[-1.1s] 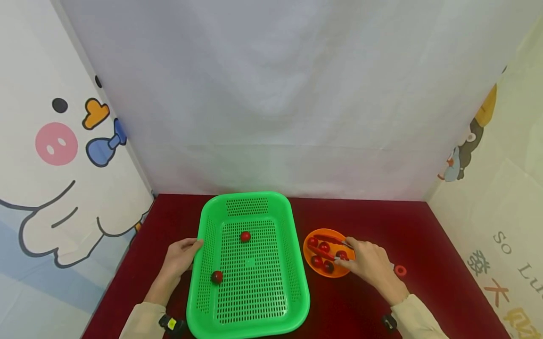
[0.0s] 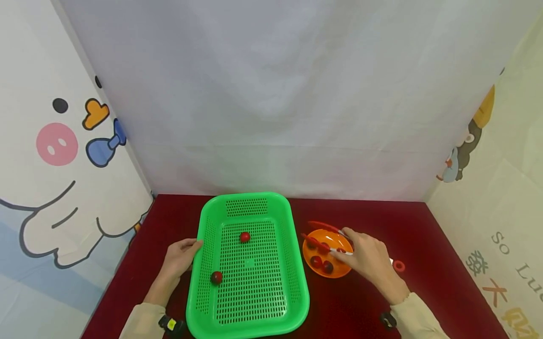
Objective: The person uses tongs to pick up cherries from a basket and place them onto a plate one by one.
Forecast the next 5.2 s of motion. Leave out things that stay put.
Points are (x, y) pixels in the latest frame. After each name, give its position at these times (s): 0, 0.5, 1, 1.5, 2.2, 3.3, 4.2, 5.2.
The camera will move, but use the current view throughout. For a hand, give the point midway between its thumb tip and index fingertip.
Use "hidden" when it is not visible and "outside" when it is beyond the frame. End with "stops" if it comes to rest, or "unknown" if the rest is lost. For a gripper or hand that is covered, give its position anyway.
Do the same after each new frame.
red and steel tongs: (345, 245) (340, 239) (330, 235) (320, 234) (306, 234) (287, 234) (277, 233) (274, 235)
right hand: (329, 240) (324, 235) (316, 231) (307, 232) (294, 233) (276, 232) (269, 235) (265, 235)

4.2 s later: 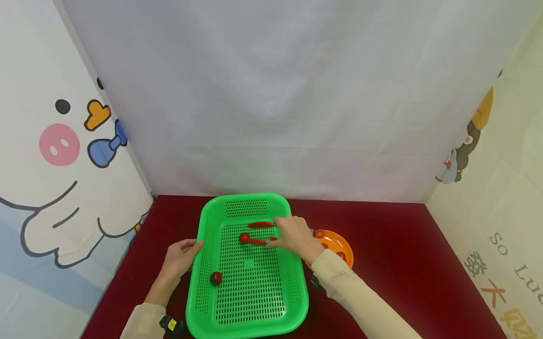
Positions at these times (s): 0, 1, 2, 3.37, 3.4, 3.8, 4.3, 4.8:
red and steel tongs: (277, 234) (274, 235) (281, 234) (307, 239) (308, 238) (320, 240) (335, 244) (350, 250)
bright red cherry: (244, 238) (245, 237) (247, 229) (269, 222) (270, 222) (282, 221) (300, 220) (315, 225)
right hand: (268, 236) (265, 236) (271, 232) (296, 236) (297, 236) (309, 237) (324, 239) (337, 244)

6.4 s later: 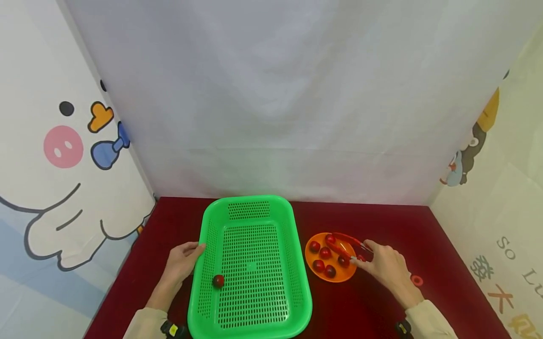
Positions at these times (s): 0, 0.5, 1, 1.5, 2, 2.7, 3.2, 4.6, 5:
red and steel tongs: (364, 256) (365, 256) (365, 252) (356, 248) (349, 241) (334, 238) (320, 238) (283, 249) (271, 258)
right hand: (348, 248) (349, 249) (348, 245) (342, 242) (334, 237) (319, 233) (306, 234) (269, 247) (258, 256)

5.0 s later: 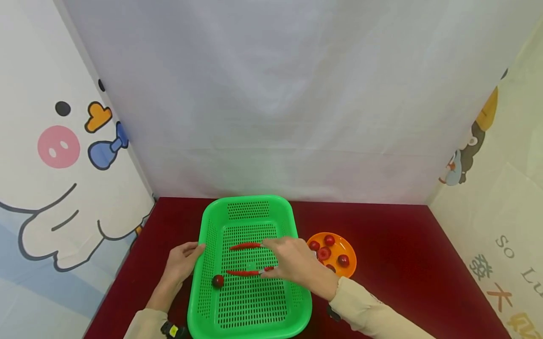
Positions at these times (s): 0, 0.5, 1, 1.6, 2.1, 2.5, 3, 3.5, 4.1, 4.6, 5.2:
red and steel tongs: (271, 258) (260, 266) (254, 271) (253, 272) (253, 272) (253, 273) (260, 267) (271, 263) (286, 261) (301, 262) (313, 264)
dark red cherry: (218, 281) (218, 281) (218, 281) (218, 282) (218, 281) (218, 281) (222, 272) (230, 265) (242, 256) (254, 250) (267, 246)
right hand: (258, 256) (251, 265) (248, 273) (249, 274) (249, 274) (249, 275) (253, 268) (261, 262) (276, 257) (289, 258) (302, 260)

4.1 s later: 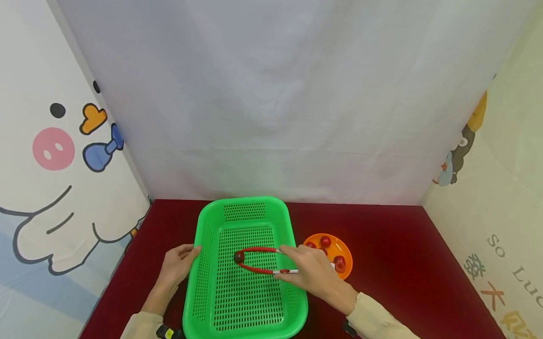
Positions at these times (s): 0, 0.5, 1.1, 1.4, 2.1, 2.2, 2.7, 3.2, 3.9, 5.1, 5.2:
red and steel tongs: (283, 262) (297, 263) (309, 265) (319, 266) (347, 270) (352, 270) (366, 272) (371, 273) (369, 267) (385, 268) (389, 270)
dark red cherry: (238, 257) (250, 252) (264, 247) (274, 245) (305, 242) (310, 241) (325, 242) (333, 244) stops
right hand: (272, 258) (285, 259) (298, 261) (306, 262) (337, 265) (341, 265) (353, 265) (355, 264) (352, 262) (368, 259) (371, 260)

